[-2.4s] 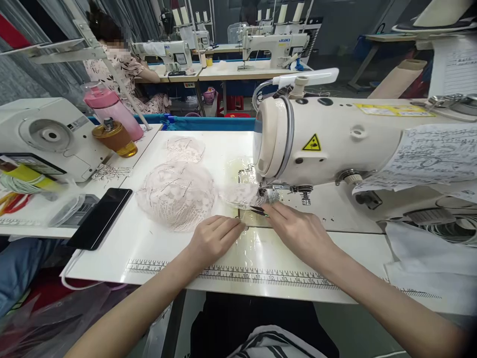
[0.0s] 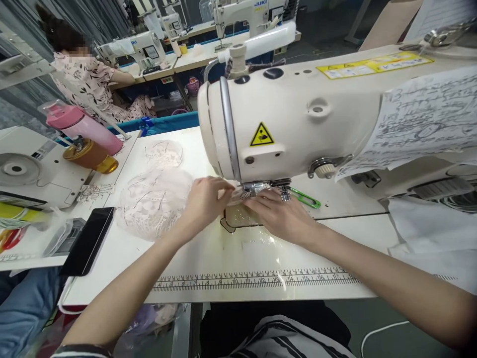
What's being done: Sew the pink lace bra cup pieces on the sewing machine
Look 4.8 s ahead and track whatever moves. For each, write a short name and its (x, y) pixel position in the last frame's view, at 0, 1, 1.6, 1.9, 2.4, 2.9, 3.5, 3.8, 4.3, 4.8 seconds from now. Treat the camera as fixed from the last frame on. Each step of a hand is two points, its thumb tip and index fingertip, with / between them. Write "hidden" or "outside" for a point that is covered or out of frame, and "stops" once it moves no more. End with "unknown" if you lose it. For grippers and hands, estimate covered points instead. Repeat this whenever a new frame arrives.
pink lace bra cup piece: (235, 195) (230, 194) (228, 191) (227, 188) (226, 189) (224, 187) (219, 185) stops
left hand: (229, 188)/(232, 192) (229, 207)/(233, 213) (238, 203)/(247, 196) (240, 206)/(249, 196) (239, 207)/(251, 198) (239, 206)/(247, 197) (243, 204)/(245, 196) (244, 205)/(247, 195) (244, 204)/(247, 194) (240, 209)/(248, 198)
right hand: (262, 205)/(247, 203) (245, 205)/(245, 206) (254, 203)/(248, 207) (255, 203)/(246, 208) (256, 203)/(249, 210) (254, 203)/(246, 209) (262, 198)/(254, 204) (260, 197)/(250, 201) (257, 194)/(247, 194) (255, 202)/(251, 197)

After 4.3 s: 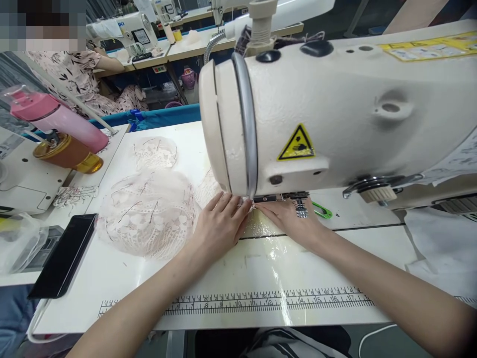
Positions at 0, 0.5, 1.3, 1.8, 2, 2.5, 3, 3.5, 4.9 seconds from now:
pink lace bra cup piece: (216, 191) (217, 191) (217, 190) (214, 186) (212, 179) (217, 194) stops
pink lace bra cup piece: (146, 213) (146, 213) (146, 213) (146, 213) (146, 213) (151, 217) (254, 240) (241, 251) (247, 219)
left hand: (248, 214)/(250, 202) (243, 219)/(251, 207) (247, 214)/(247, 201) (245, 213)/(246, 197) (247, 215)/(242, 195) (139, 228)/(144, 211) (257, 269)/(268, 253) (243, 232)/(237, 220) (242, 221)/(253, 204)
right hand: (262, 203)/(251, 202) (260, 212)/(255, 206) (253, 216)/(248, 201) (260, 204)/(257, 202) (262, 198)/(260, 198) (262, 200)/(260, 202) (264, 198)/(259, 198) (259, 218)/(251, 212) (277, 216)/(254, 210)

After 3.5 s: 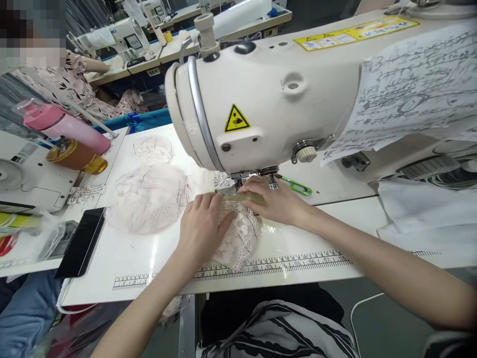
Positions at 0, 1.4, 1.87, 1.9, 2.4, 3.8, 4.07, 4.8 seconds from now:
pink lace bra cup piece: (233, 231) (238, 203) (236, 201) (236, 201) (234, 199) (228, 193) stops
left hand: (231, 212)/(227, 202) (232, 203)/(241, 188) (231, 200)/(239, 189) (231, 200)/(239, 189) (231, 200)/(239, 186) (216, 200)/(225, 208) (228, 206)/(240, 192) (228, 206)/(240, 191)
right hand: (245, 199)/(239, 194) (263, 197)/(243, 194) (260, 198)/(240, 193) stops

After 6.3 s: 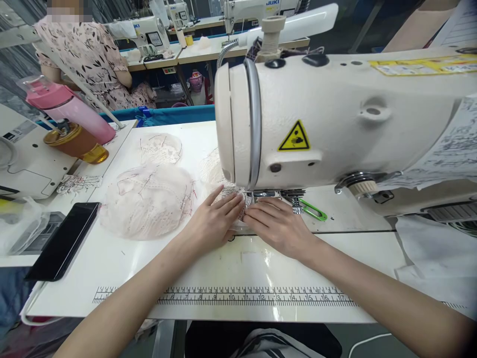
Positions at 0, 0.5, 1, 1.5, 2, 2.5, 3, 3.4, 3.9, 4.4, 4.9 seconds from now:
left hand: (232, 220)/(246, 203) (240, 222)/(247, 201) (243, 224)/(247, 202) (243, 221)/(248, 201) (239, 217)/(248, 214) (229, 217)/(241, 217) (232, 221)/(232, 227) (238, 229)/(250, 206) (228, 224)/(247, 203) (232, 224)/(246, 201) (242, 223)/(247, 199)
right hand: (255, 216)/(247, 220) (263, 212)/(252, 215) (265, 209)/(254, 209) (269, 206)/(256, 204) (267, 208)/(254, 207) (257, 214)/(248, 216) (248, 226)/(247, 234) (248, 229)/(244, 232) (244, 231)/(242, 235) (248, 228)/(246, 233) (258, 221)/(250, 226)

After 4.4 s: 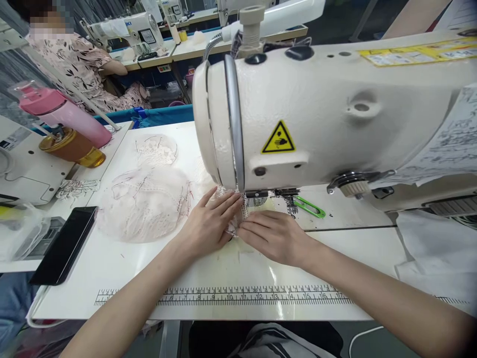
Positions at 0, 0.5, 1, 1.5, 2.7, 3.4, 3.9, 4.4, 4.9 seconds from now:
pink lace bra cup piece: (230, 206) (231, 203) (230, 203) (231, 202) (220, 192) (218, 188) (217, 187) (215, 181) (214, 180)
left hand: (229, 224)/(243, 200) (239, 223)/(244, 198) (240, 223)/(243, 198) (243, 224)/(247, 199) (232, 212)/(239, 206) (232, 214)/(246, 202) (238, 214)/(246, 200) stops
right hand: (244, 229)/(242, 233) (254, 221)/(247, 226) (263, 213)/(253, 217) (267, 207)/(256, 209) (254, 210)/(247, 214) (259, 202)/(247, 203) unknown

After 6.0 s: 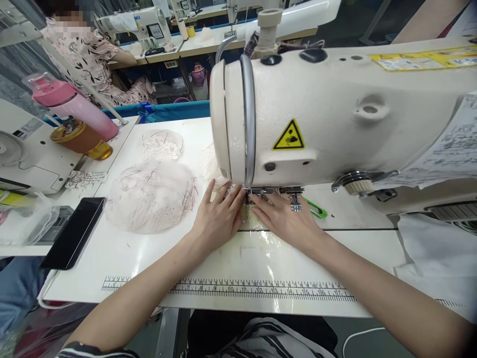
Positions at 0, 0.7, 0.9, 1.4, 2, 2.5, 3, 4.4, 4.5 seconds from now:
pink lace bra cup piece: (151, 197) (151, 197) (156, 194) (161, 196) (199, 270) (244, 248) (239, 227) (235, 220) (234, 217)
left hand: (242, 209)/(245, 190) (194, 191)/(189, 189) (164, 199)/(163, 204) (139, 201)/(143, 201) (199, 219)/(200, 228) (259, 243)/(258, 213) (247, 221)/(252, 199) (236, 272)/(240, 264) (224, 255)/(233, 252)
right hand: (255, 207)/(253, 194) (261, 204)/(262, 199) (261, 203)/(262, 200) (265, 200)/(267, 200) (270, 192)/(272, 198) (274, 205)/(261, 206) (270, 207)/(258, 194) (277, 221)/(267, 229) (277, 226)/(262, 227)

